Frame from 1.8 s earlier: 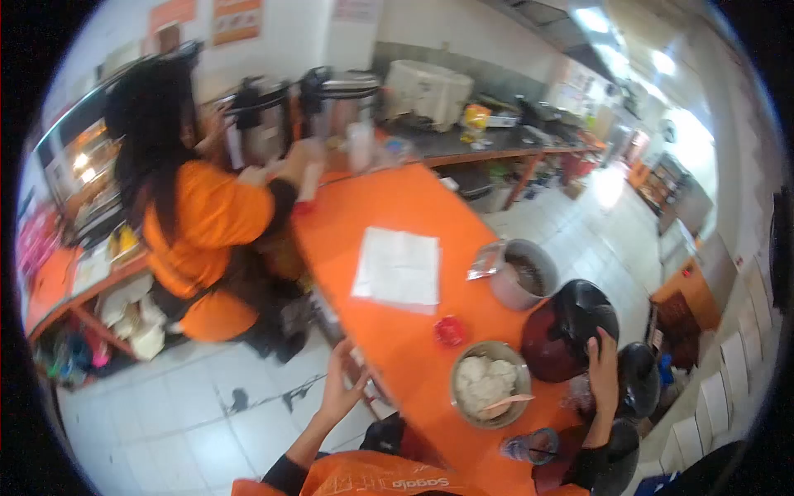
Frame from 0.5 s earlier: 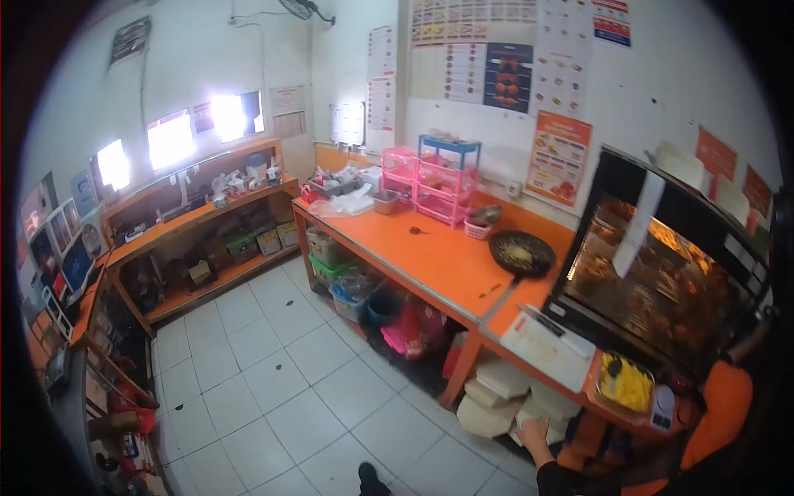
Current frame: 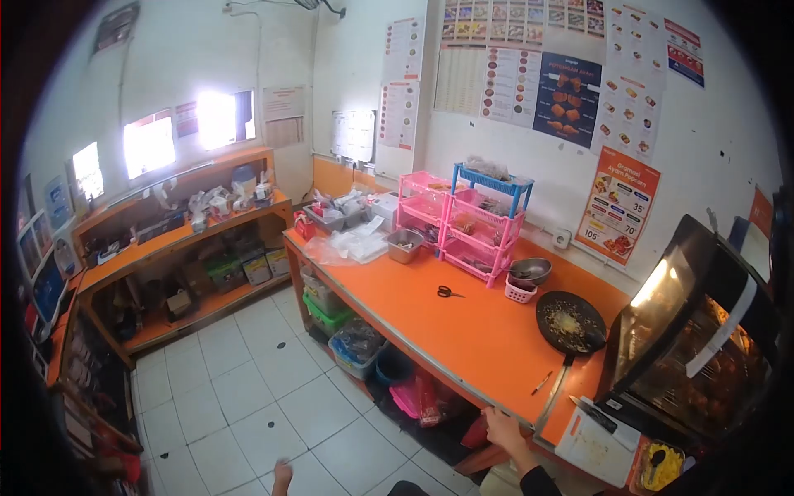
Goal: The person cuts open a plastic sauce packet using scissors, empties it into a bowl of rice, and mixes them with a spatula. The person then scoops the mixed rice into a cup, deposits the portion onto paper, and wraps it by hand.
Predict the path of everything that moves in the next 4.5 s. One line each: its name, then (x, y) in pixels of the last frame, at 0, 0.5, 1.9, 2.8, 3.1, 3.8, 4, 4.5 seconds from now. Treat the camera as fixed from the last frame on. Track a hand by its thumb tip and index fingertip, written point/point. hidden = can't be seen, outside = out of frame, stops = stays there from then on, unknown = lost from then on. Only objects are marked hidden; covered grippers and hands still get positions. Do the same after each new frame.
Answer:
black-handled scissors: (448, 293) (448, 293) (423, 303) (427, 318) (427, 365) outside hidden hidden
orange sauce packet: hidden hidden hidden (441, 162) (418, 180) outside hidden hidden
left hand: (291, 464)/(289, 458) (367, 309)/(367, 311) (442, 175)/(443, 176) (436, 155)/(437, 157) (425, 169)/(427, 168) outside unknown
right hand: (483, 428)/(488, 423) (453, 304)/(458, 302) (420, 292)/(429, 295) (423, 311)/(424, 316) (415, 347)/(427, 350) outside unknown

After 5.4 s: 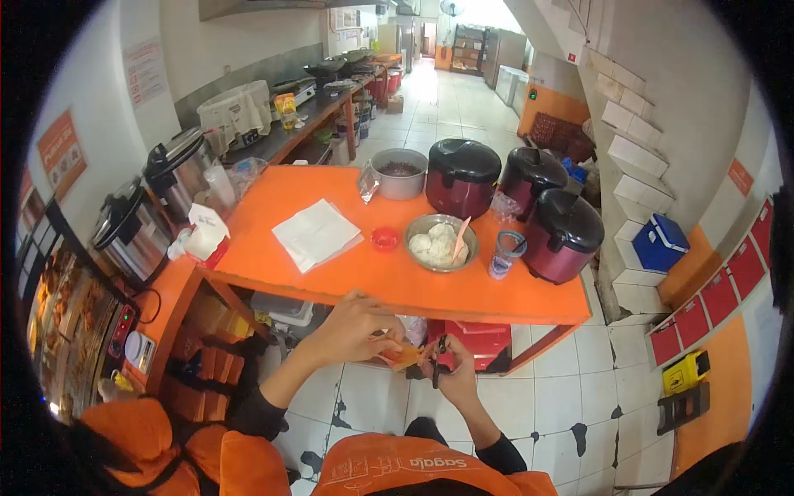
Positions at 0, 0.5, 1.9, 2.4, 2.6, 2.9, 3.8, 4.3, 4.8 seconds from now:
black-handled scissors: (435, 358) (461, 234) (463, 183) (466, 182) (467, 180) (467, 177) (467, 182) (465, 189) (458, 205)
orange sauce packet: (399, 355) (443, 235) (428, 181) (431, 179) (434, 180) (431, 173) (434, 181) (435, 192) (434, 200)
left hand: (393, 348)/(393, 341) (447, 238)/(449, 229) (417, 172)/(415, 169) (420, 171)/(420, 165) (423, 173)/(421, 167) (419, 168)/(416, 163) (423, 170)/(425, 165) (425, 185)/(426, 182) (425, 194)/(426, 192)
right hand: (421, 363)/(435, 357) (459, 246)/(462, 231) (467, 193)/(463, 175) (467, 193)/(474, 181) (468, 190)/(472, 178) (472, 186)/(477, 178) (469, 189)/(477, 181) (470, 195)/(476, 187) (460, 213)/(467, 204)

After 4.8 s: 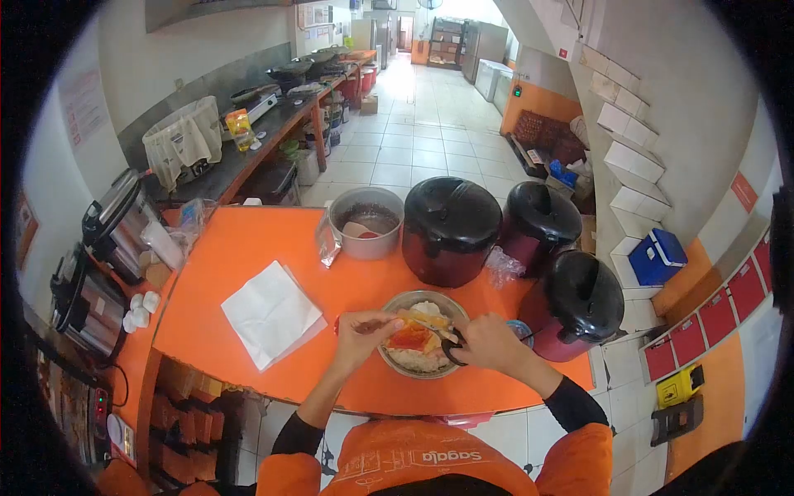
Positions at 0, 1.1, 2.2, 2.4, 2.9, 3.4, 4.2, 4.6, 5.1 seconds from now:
black-handled scissors: (449, 340) (360, 332) (375, 394) (377, 392) (387, 392) stops
orange sauce packet: (413, 334) (335, 334) (306, 337) (348, 336) (412, 336) (413, 336) (430, 329) (419, 332) (408, 326)
pink rice spatula: (449, 343) (449, 343) (449, 343) (449, 343) (449, 343) (449, 343) (454, 334) (473, 326) (425, 327)
left hand: (398, 325)/(400, 317) (331, 328)/(331, 328) (297, 327)/(297, 326) (335, 325)/(335, 325) (408, 322)/(406, 318) (397, 354)/(411, 348) (415, 340)/(426, 332) (410, 320)/(409, 317) (410, 321)/(409, 321)
right hand: (452, 350)/(461, 330) (357, 339)/(372, 335) (382, 400)/(385, 384) (384, 398)/(392, 382) (432, 384)/(437, 372) (458, 353)/(467, 339) (457, 320)/(455, 325) (513, 300)/(503, 308) (437, 316)/(445, 334)

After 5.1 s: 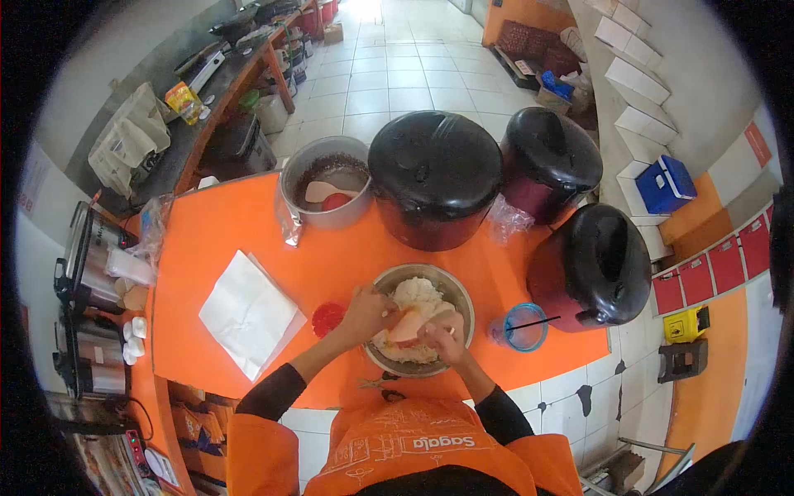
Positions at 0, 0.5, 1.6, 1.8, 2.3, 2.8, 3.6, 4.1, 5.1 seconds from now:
orange sauce packet: (395, 322) (396, 323) (402, 321) (402, 314) (392, 300) (355, 295) (492, 215) (441, 241) (430, 239)
pink rice spatula: (414, 325) (413, 321) (422, 323) (415, 321) (423, 336) (428, 335) (429, 346) (431, 359) (431, 359)
clear plastic bag: (509, 219) (509, 219) (509, 219) (509, 219) (509, 219) (509, 219) (509, 219) (500, 216) (525, 251)
left hand: (395, 316)/(394, 315) (393, 313)/(395, 310) (392, 314)/(394, 310) (389, 311)/(391, 308) (376, 299)/(379, 294) (334, 303)/(336, 298) (468, 228)/(466, 232) (413, 255)/(411, 257) (409, 255)/(408, 254)
right hand: (425, 327)/(438, 345) (425, 322)/(432, 341) (438, 325)/(446, 345) (426, 316)/(431, 335) (431, 341)/(441, 359) (443, 341)/(448, 362) (442, 361)/(444, 335) (508, 221)/(517, 211) (550, 241)/(545, 233)

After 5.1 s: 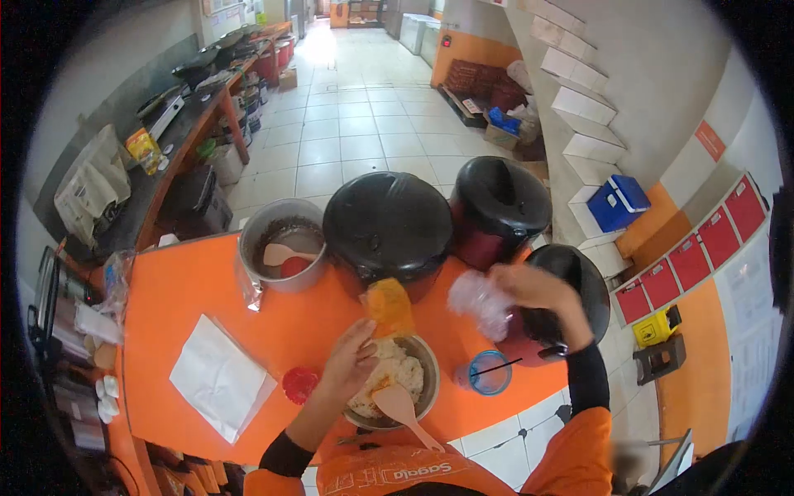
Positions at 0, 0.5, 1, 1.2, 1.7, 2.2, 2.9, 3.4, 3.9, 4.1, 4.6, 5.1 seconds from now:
orange sauce packet: (388, 308) (346, 309) (436, 302) (469, 301) (466, 315) (460, 321) (464, 320) (449, 342) (440, 363) (433, 364) (416, 366) (413, 358)
clear plastic bag: (481, 304) (546, 232) (482, 310) (473, 313) (471, 319) (461, 333) (461, 340) (446, 370) (447, 388) (440, 390) (422, 389) (410, 380)
left hand: (370, 325)/(369, 323) (314, 339)/(317, 337) (394, 325)/(396, 318) (437, 320)/(437, 311) (442, 333)/(456, 319) (449, 316)/(432, 289) (341, 408)/(321, 347) (337, 422)/(317, 414) (329, 420)/(315, 416) (332, 419)/(315, 415) (327, 432)/(320, 429) (357, 441)/(344, 425)
right hand: (504, 293)/(498, 286) (518, 272)/(523, 267) (495, 280)/(493, 285) (493, 282)/(490, 285) (490, 292)/(483, 290) (468, 294)/(458, 291) (474, 304)/(462, 299) (452, 346)/(438, 339) (455, 372)/(445, 364) (449, 374)/(435, 368) (432, 370)/(417, 365) (408, 361)/(396, 357)

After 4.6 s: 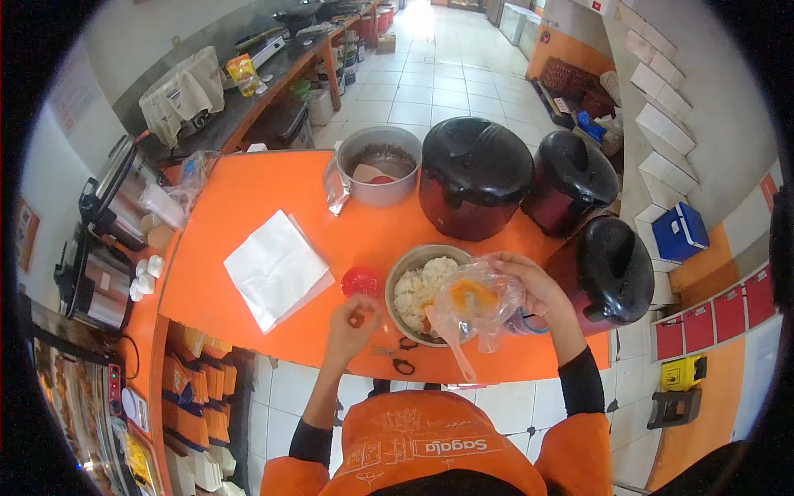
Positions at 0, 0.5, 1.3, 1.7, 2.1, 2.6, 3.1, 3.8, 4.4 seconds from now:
orange sauce packet: (471, 295) (471, 286) (498, 301) (488, 278) (515, 231) (507, 273) stops
pink rice spatula: (450, 337) (450, 337) (450, 337) (450, 337) (450, 337) (450, 322) (454, 266) (445, 317) hidden
clear plastic bag: (476, 304) (469, 292) (502, 301) (502, 282) (520, 233) (515, 254) stops
left hand: (379, 315)/(373, 311) (424, 291)/(420, 267) (346, 240)/(340, 237) (505, 267)/(505, 250) (477, 280)/(472, 239) (409, 331)/(377, 323) (414, 344)/(401, 325) (423, 358)/(406, 332) (418, 242)/(429, 247)
right hand: (499, 264)/(486, 260) (480, 250)/(470, 247) (510, 253)/(502, 249) (523, 241)/(511, 238) (550, 208)/(551, 203) (465, 354)/(463, 334) (465, 269)/(475, 269) (447, 336)/(450, 331) (432, 290)/(441, 290)

